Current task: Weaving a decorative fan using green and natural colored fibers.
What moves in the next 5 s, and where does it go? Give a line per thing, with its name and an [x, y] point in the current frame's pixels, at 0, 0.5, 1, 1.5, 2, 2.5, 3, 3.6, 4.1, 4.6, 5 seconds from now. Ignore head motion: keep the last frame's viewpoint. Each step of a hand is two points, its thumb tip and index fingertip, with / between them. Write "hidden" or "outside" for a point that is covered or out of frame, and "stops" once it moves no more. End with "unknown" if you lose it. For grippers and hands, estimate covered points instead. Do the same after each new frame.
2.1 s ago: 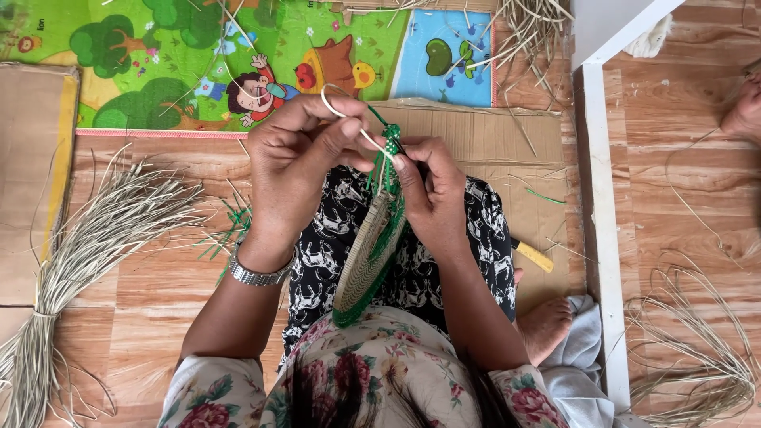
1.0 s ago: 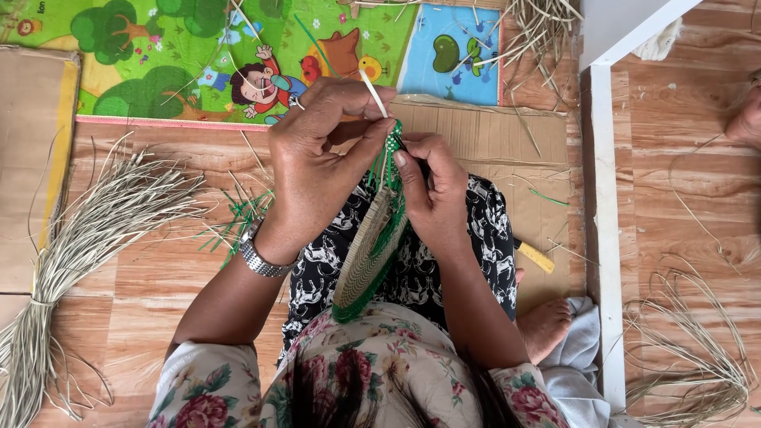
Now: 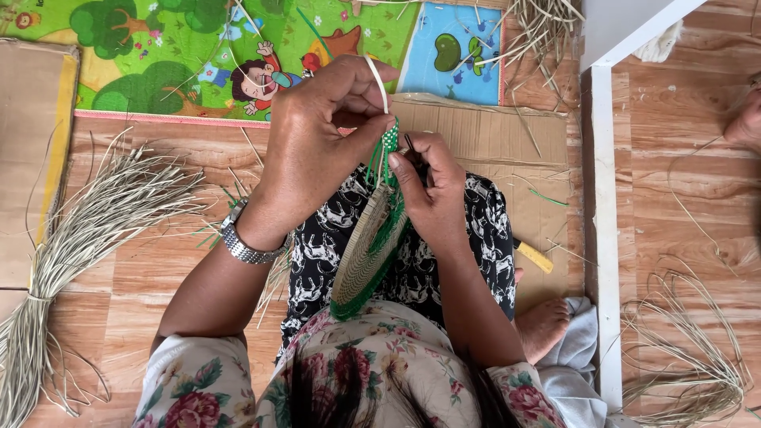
round green and natural woven fan: [370, 243] [368, 243] [365, 245] [362, 253] [357, 255] [357, 260] [363, 255] [364, 256] [365, 247] [369, 239] [368, 240]
small black weaving awl: [413, 151] [411, 149] [412, 152] [430, 165] [419, 168] [422, 180] [460, 162] [440, 174] [426, 213] [421, 220] [421, 221]
left hand: [389, 124]/[394, 78] [386, 125]/[383, 118] [384, 118]/[380, 117] [394, 128]/[388, 126] [402, 130]/[399, 128] [401, 140]/[396, 135] [420, 142]/[414, 133] [411, 145]/[406, 134] [402, 145]/[392, 127] [395, 143]/[386, 122] [403, 148]/[388, 122]
right hand: [392, 162]/[397, 147] [392, 158]/[396, 147] [394, 149]/[396, 153] [396, 149]/[405, 141] [404, 138]/[405, 140] [405, 160]/[408, 160] [420, 159]/[425, 163] [408, 181]/[409, 184] [396, 210]/[398, 218] stops

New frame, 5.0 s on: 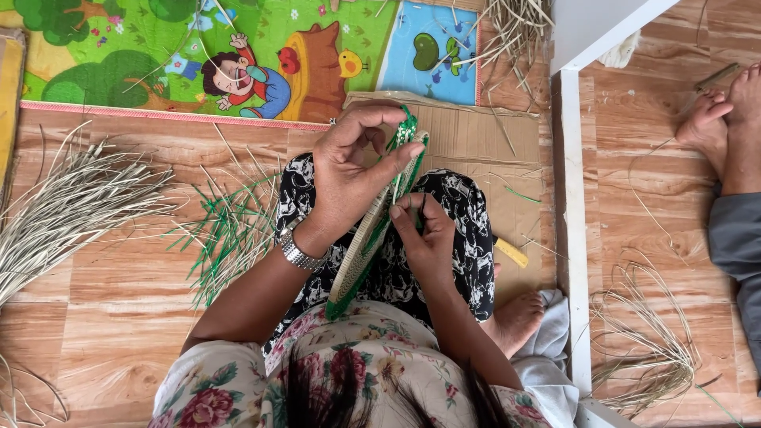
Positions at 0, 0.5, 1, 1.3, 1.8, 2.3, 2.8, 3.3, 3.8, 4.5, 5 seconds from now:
round green and natural woven fan: [375, 232] [379, 232] [373, 247] [381, 241] [388, 244] [376, 253] [380, 239] [383, 233] [381, 233] [366, 241] [353, 245]
small black weaving awl: [421, 215] [435, 204] [452, 191] [456, 187] [475, 192] [463, 199] [449, 197] [436, 197] hidden hidden hidden
left hand: [415, 144]/[403, 119] [414, 144]/[412, 129] [430, 178]/[426, 152] [431, 176]/[437, 155] [452, 180]/[456, 168] [445, 182]/[444, 162] [437, 185]/[429, 156] [403, 163]/[409, 148] [396, 166]/[395, 152] [375, 182]/[373, 163] [361, 196]/[364, 172]
right hand: [396, 207]/[396, 215] [406, 198]/[401, 196] [430, 187]/[424, 203] [438, 185]/[427, 203] [458, 196]/[450, 206] [442, 196]/[435, 212] [427, 188]/[424, 205] [415, 187]/[407, 203] [385, 213]/[387, 214] [370, 210]/[377, 230] [352, 212]/[358, 232]

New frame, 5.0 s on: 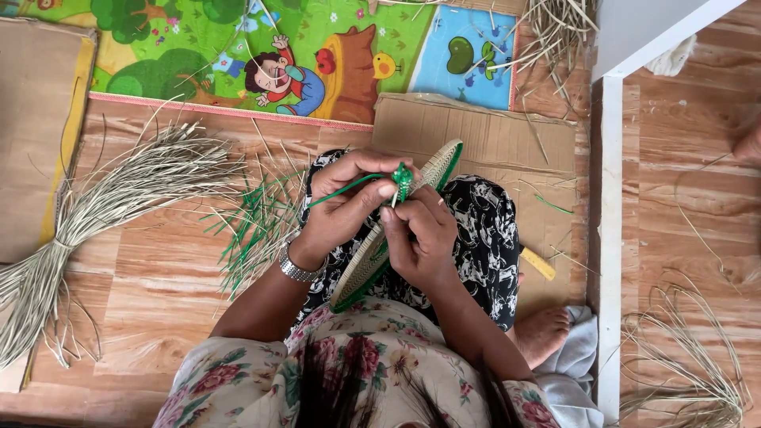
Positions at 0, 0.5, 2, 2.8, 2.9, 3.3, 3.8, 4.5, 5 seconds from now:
round green and natural woven fan: [383, 238] [372, 218] [368, 234] [373, 229] [382, 227] [384, 219] [391, 219] [395, 224] [394, 228]
small black weaving awl: hidden hidden [418, 86] [394, 183] [394, 183] [393, 173] [409, 180] [459, 100] [466, 104]
left hand: [395, 190]/[400, 168] [327, 103]/[339, 91] [369, 129]/[385, 125] [405, 101]/[421, 92] [409, 105]/[424, 95] [386, 111]/[396, 99] [397, 117]/[404, 110] [409, 132]/[415, 120] [416, 136]/[421, 124]
right hand: [385, 205]/[389, 225] [343, 180]/[356, 197] [379, 125]/[376, 122] [378, 172]/[381, 187] [380, 171]/[383, 188] [383, 165]/[383, 189] [387, 174]/[396, 190] [428, 107]/[415, 110] [434, 118]/[427, 115]

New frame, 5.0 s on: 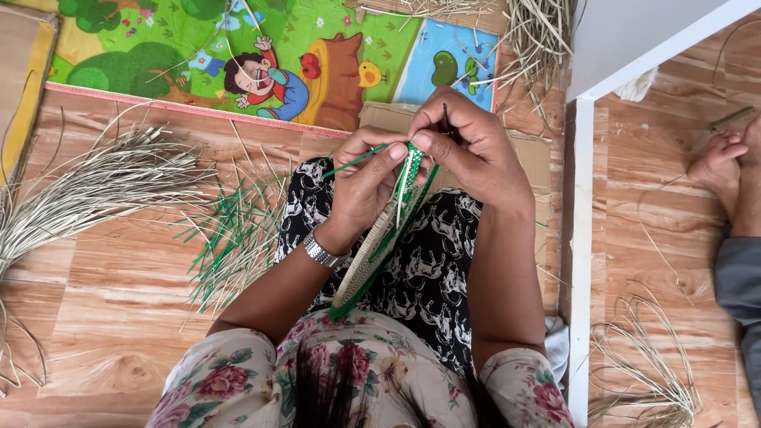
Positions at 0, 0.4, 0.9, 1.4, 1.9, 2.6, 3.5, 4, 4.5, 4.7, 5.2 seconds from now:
round green and natural woven fan: [380, 238] [383, 242] [386, 241] [392, 243] [390, 242] [388, 241] [393, 238] [394, 236] [395, 237] [395, 236] [401, 239]
small black weaving awl: [448, 124] [456, 127] [477, 138] [487, 132] [483, 128] [483, 128] [486, 141] [489, 140] hidden hidden hidden
left hand: [401, 152]/[406, 141] [415, 163]/[415, 158] [429, 169]/[420, 146] [442, 171]/[434, 145] [434, 170]/[430, 152] [420, 154]/[418, 151] [431, 157]/[428, 154] [428, 134]/[432, 137] [437, 133]/[436, 137] [447, 136]/[448, 140] [451, 174]/[435, 152]
right hand: [420, 135]/[412, 132] [428, 138]/[420, 138] [450, 143]/[440, 144] [450, 140]/[455, 150] [447, 135]/[449, 149] [446, 133]/[448, 148] [453, 145]/[452, 149] [454, 152]/[448, 142] [453, 141]/[440, 133] [465, 150]/[443, 142] [466, 156]/[454, 149]

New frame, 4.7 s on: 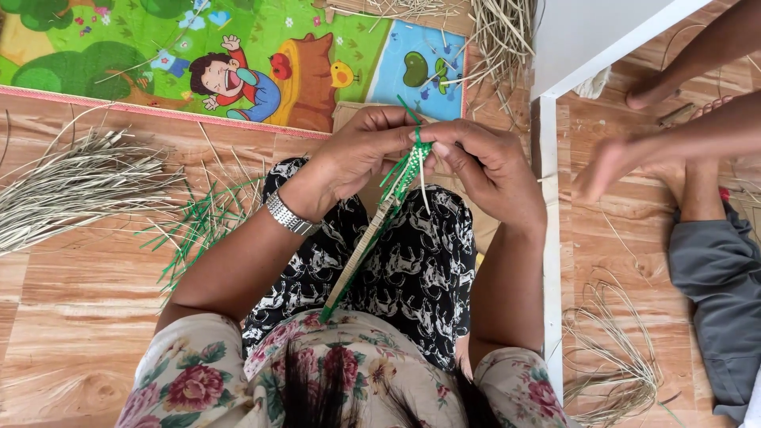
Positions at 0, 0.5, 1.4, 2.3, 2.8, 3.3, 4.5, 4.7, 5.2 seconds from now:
small black weaving awl: hidden hidden [464, 176] [473, 166] [475, 162] [476, 158] [481, 147] [461, 148] [441, 154]
left hand: [423, 131]/[424, 135] [428, 167]/[413, 146] [421, 145]/[418, 131] [425, 141]/[424, 132] [422, 144]/[422, 131] [424, 150]/[424, 131] [414, 129]/[413, 123] [409, 130]/[408, 125] [393, 134]/[392, 126]
right hand: [441, 143]/[420, 135] [442, 149]/[431, 142] [450, 122]/[437, 112] [441, 149]/[444, 131] [430, 156]/[439, 145] [437, 144]/[441, 150] [432, 143]/[438, 136] [423, 144]/[424, 150] [409, 148]/[406, 159]

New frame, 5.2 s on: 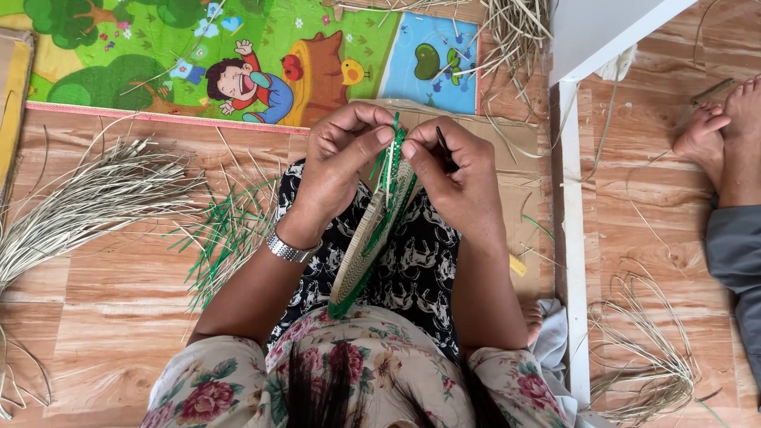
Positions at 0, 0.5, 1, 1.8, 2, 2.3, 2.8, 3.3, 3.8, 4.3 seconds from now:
round green and natural woven fan: [373, 228] [368, 233] [360, 235] [368, 220] [370, 222] [372, 223] [376, 228] [430, 226] [515, 305] [487, 329]
small black weaving awl: [445, 150] [435, 161] [402, 190] [346, 202] [346, 206] [346, 211] hidden hidden hidden [683, 149]
left hand: [393, 131]/[393, 123] [386, 139]/[382, 130] [354, 146]/[341, 122] [325, 152]/[316, 141] [329, 161]/[320, 145] [327, 158]/[321, 149] [351, 148]/[350, 138] [389, 60]/[380, 47] [566, 162]/[565, 138] [536, 185]/[531, 159]
right hand: [411, 145]/[408, 156] [401, 152]/[400, 162] [376, 172]/[373, 178] [332, 185]/[345, 199] [335, 185]/[348, 199] [338, 189]/[348, 202] [376, 207]/[382, 220] [520, 239]/[504, 234] [683, 140]/[669, 113] [609, 164]/[610, 164]

